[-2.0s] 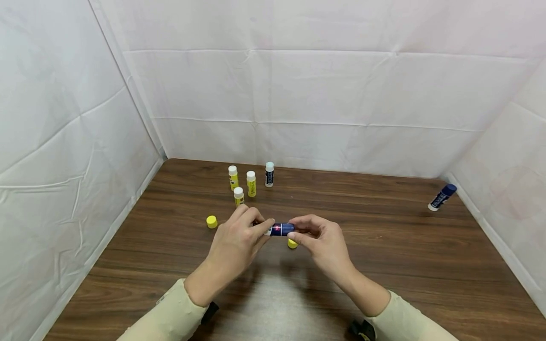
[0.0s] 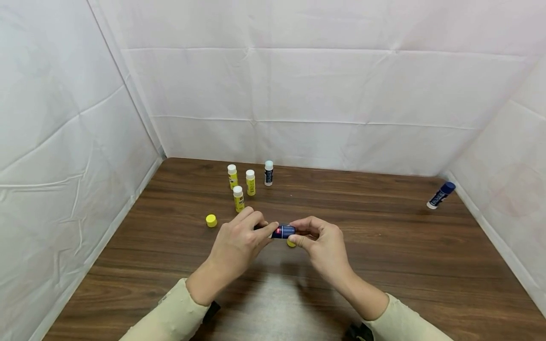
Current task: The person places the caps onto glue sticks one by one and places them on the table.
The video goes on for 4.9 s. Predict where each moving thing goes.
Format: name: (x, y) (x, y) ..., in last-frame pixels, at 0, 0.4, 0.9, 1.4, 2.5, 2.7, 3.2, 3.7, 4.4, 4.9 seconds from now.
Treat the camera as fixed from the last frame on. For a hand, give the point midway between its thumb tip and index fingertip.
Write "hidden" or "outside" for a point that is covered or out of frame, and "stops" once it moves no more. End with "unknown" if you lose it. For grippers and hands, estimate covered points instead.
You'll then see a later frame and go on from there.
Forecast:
blue glue stick with white label patch: (275, 232) (275, 233) (275, 233) (277, 231) (320, 218) (337, 214) (386, 204) (412, 200) (422, 199) (421, 199)
blue glue stick cap: (288, 231) (289, 232) (292, 232) (297, 230) (337, 213) (353, 209) (400, 196) (425, 190) (434, 186) (432, 186)
left hand: (277, 228) (279, 230) (281, 231) (277, 231) (266, 227) (264, 227) (258, 227) (253, 229) stops
right hand: (291, 230) (290, 230) (291, 230) (297, 228) (336, 210) (351, 206) (392, 194) (415, 187) (426, 183) (428, 183)

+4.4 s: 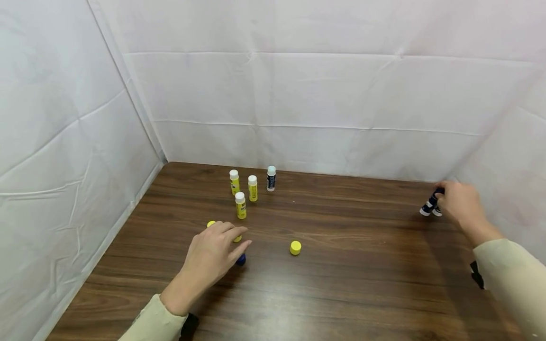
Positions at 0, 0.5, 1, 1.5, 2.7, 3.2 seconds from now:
left hand: (252, 236) (252, 237) (251, 239) (244, 239) (237, 230) (238, 230)
right hand: (432, 189) (434, 189) (428, 186) (370, 178) (288, 189) (281, 181)

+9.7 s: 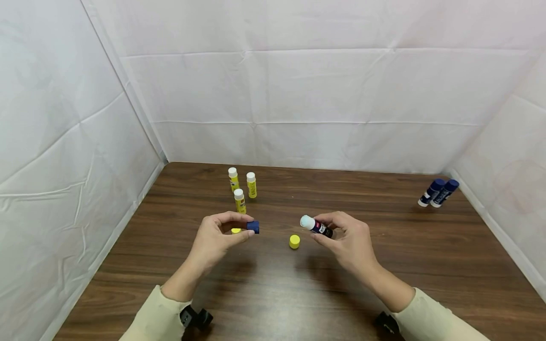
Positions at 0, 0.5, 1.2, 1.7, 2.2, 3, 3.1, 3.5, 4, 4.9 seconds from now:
blue glue stick with white lettering: (318, 226) (317, 233) (312, 237) (303, 239) (297, 241) (297, 243) (298, 243) (297, 245) (298, 246) (297, 250)
blue glue stick cap: (253, 226) (257, 227) (263, 230) (271, 235) (275, 239) (279, 241) (280, 241) (281, 242) (282, 244) (282, 248)
left hand: (257, 225) (259, 226) (264, 229) (273, 234) (277, 236) (281, 238) (281, 239) (283, 240) (284, 242) (286, 247)
right hand: (314, 227) (314, 232) (310, 235) (304, 236) (298, 237) (295, 238) (294, 239) (295, 239) (295, 241) (295, 244)

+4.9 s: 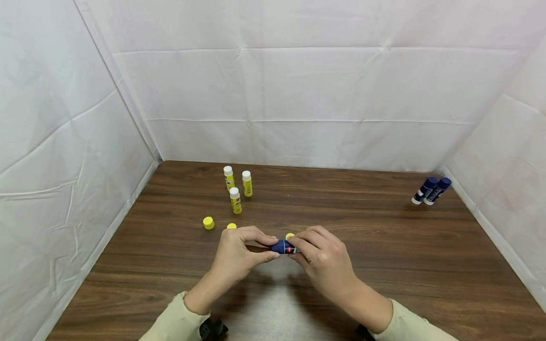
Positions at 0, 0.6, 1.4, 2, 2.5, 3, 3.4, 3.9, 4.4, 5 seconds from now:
blue glue stick with white lettering: (293, 248) (295, 249) (294, 250) (309, 247) (322, 234) (342, 225) (366, 210) (395, 196) (404, 193) (402, 190)
blue glue stick cap: (278, 246) (279, 246) (283, 244) (295, 239) (315, 228) (344, 213) (371, 198) (402, 184) (411, 181) (411, 179)
left hand: (281, 245) (281, 244) (286, 242) (284, 233) (277, 233) (271, 233) (263, 232) (260, 233) (257, 233) (256, 234)
right hand: (290, 243) (290, 243) (284, 243) (294, 238) (313, 229) (342, 214) (368, 198) (397, 184) (406, 179) (406, 177)

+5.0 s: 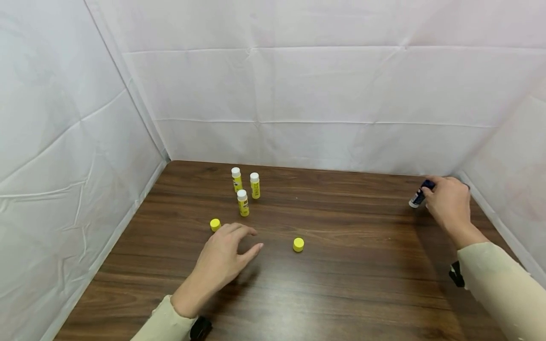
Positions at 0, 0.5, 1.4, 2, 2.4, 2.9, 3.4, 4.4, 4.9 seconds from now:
left hand: (263, 238) (261, 238) (258, 234) (246, 227) (241, 223) (237, 219) (244, 204) (248, 199) (249, 200)
right hand: (421, 182) (422, 183) (410, 185) (365, 198) (345, 215) (332, 229) (323, 234) (322, 238) (317, 240)

